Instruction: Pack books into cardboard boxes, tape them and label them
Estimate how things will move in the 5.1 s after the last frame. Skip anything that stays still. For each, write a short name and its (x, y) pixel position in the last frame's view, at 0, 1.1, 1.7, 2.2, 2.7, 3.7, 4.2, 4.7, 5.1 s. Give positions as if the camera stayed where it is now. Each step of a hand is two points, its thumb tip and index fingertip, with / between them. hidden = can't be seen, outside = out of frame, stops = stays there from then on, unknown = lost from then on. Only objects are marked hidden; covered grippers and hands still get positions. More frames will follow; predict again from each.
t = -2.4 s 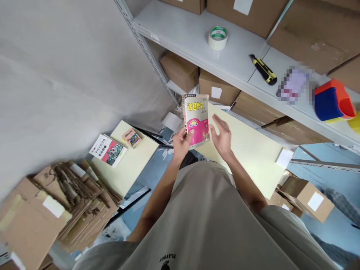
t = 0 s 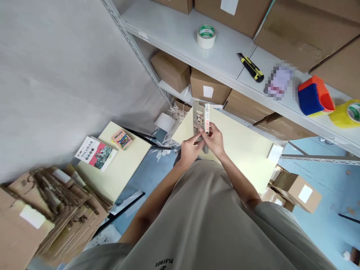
pink and white paperback with yellow title: (201, 124) (196, 117) (199, 123) (200, 133) (196, 125) (223, 113) (202, 134) (200, 117) (200, 114)
left hand: (206, 138)/(204, 133) (200, 132)/(198, 130) (186, 130)/(188, 128) (184, 131)/(181, 126) (186, 131)/(184, 134) (219, 131)/(224, 130) (197, 131)/(194, 130) (193, 122)/(195, 118) (170, 133)/(170, 132)
right hand: (197, 129)/(201, 125) (198, 131)/(199, 123) (211, 130)/(207, 126) (211, 134)/(208, 125) (212, 129)/(211, 128) unknown

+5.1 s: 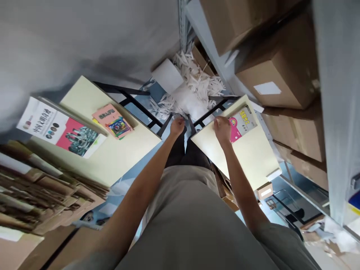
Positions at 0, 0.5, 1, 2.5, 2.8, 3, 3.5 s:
translucent white foam wrapping sheet: (190, 103) (190, 103) (190, 105) (214, 128) (265, 176) (266, 176) (294, 199)
left hand: (186, 122)/(185, 120) (179, 107)/(178, 108) (181, 105)/(180, 105) (205, 164)/(203, 133) (252, 206)/(246, 178) (280, 209)/(276, 196) (285, 202)/(286, 197)
right hand: (215, 119)/(213, 119) (188, 96)/(190, 95) (190, 99)/(193, 96) (254, 108)/(266, 112) unknown

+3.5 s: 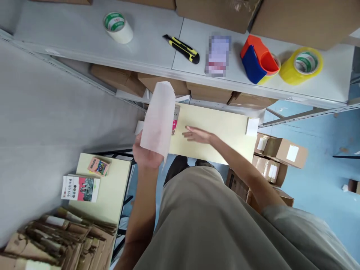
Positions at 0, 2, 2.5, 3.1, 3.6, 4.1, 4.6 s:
pink and white paperback with yellow title: (175, 120) (175, 120) (167, 117) (166, 89) (213, 138) (217, 138) (218, 137)
translucent white foam wrapping sheet: (159, 121) (194, 132) (193, 133) (190, 133) stops
left hand: (146, 128)/(154, 125) (167, 121)/(168, 117) (168, 110)/(163, 109) (158, 96)/(156, 91) (212, 127)/(207, 127) (210, 135)/(207, 133) (213, 131)/(209, 129)
right hand: (181, 127)/(181, 125) (173, 133)/(173, 130) (173, 134)/(175, 129) (170, 129)/(175, 128) (222, 140)/(220, 140) (227, 137)/(222, 138) (233, 140)/(234, 143)

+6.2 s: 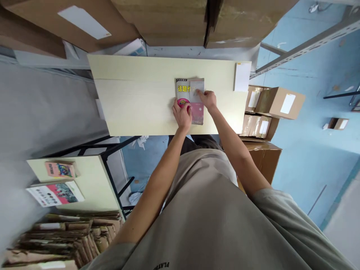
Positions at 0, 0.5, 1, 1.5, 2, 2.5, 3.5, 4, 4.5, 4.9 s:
pink and white paperback with yellow title: (190, 100) (183, 97) (164, 97) (165, 101) (162, 100) stops
translucent white foam wrapping sheet: (157, 101) (188, 97) (167, 98) (165, 103) (162, 102) stops
black and yellow utility knife: outside outside outside outside outside outside (129, 77) (153, 91) (152, 96) (149, 95)
left hand: (190, 104)/(190, 106) (191, 117)/(187, 106) (163, 114)/(159, 116) (156, 119)/(154, 116) (153, 112)/(152, 98) outside (139, 106)/(134, 114) (149, 113)/(151, 106) (151, 110)/(149, 91) (144, 103)/(146, 87)
right hand: (195, 89)/(200, 97) (182, 95)/(187, 84) (153, 69)/(163, 69) (146, 90)/(150, 80) (149, 114)/(143, 100) outside (121, 71)/(122, 76) (146, 84)/(148, 90) (149, 101)/(154, 91) (145, 97)/(151, 89)

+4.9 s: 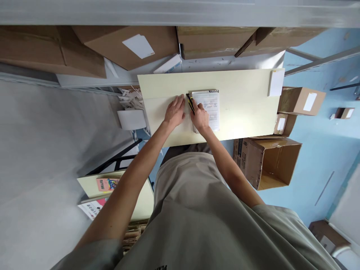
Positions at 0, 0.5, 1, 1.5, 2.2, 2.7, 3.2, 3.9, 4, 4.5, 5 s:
pink and white paperback with yellow title: (206, 110) (206, 110) (206, 110) (206, 110) (206, 110) (206, 110) (206, 110) (206, 110) (206, 110) (208, 114) (213, 117)
translucent white foam wrapping sheet: (206, 112) (206, 112) (206, 112) (206, 112) (206, 112) (206, 112) (206, 112) (206, 112) (206, 112) (208, 115) (213, 118)
black and yellow utility knife: (191, 105) (192, 105) (192, 111) (193, 118) (194, 127) (197, 137) (209, 123) outside outside stops
left hand: (188, 113)/(187, 98) (190, 112)/(188, 97) (192, 114)/(188, 97) (194, 113)/(188, 96) (196, 117)/(187, 94) (197, 113)/(186, 93) (190, 122)/(186, 106) (193, 48)/outside (188, 83)/(188, 61) (196, 121)/(198, 115) (204, 120)/(203, 114)
right hand: (191, 108)/(192, 99) (189, 108)/(192, 100) (194, 118)/(193, 107) (196, 125)/(194, 114) (199, 135)/(195, 124) (201, 145)/(195, 134) (208, 130)/(213, 121) outside (197, 14)/outside (212, 109)/(215, 112) (220, 115)/(219, 114)

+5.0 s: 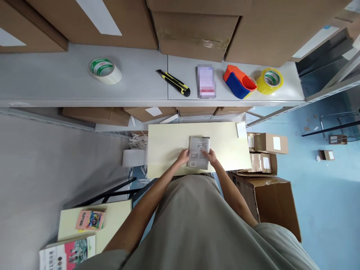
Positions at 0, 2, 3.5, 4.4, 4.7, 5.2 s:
pink and white paperback with yellow title: (199, 152) (226, 127) (203, 141) (161, 140) (161, 139) (154, 153)
translucent white foam wrapping sheet: (199, 153) (226, 128) (203, 142) (161, 141) (162, 141) (154, 153)
left hand: (193, 155)/(192, 150) (224, 144)/(221, 138) (203, 143)/(199, 143) unknown
right hand: (202, 149)/(203, 150) (222, 135)/(219, 136) (206, 139)/(202, 140) (167, 141)/(169, 140) (171, 132)/(172, 134) (174, 141)/(159, 146)

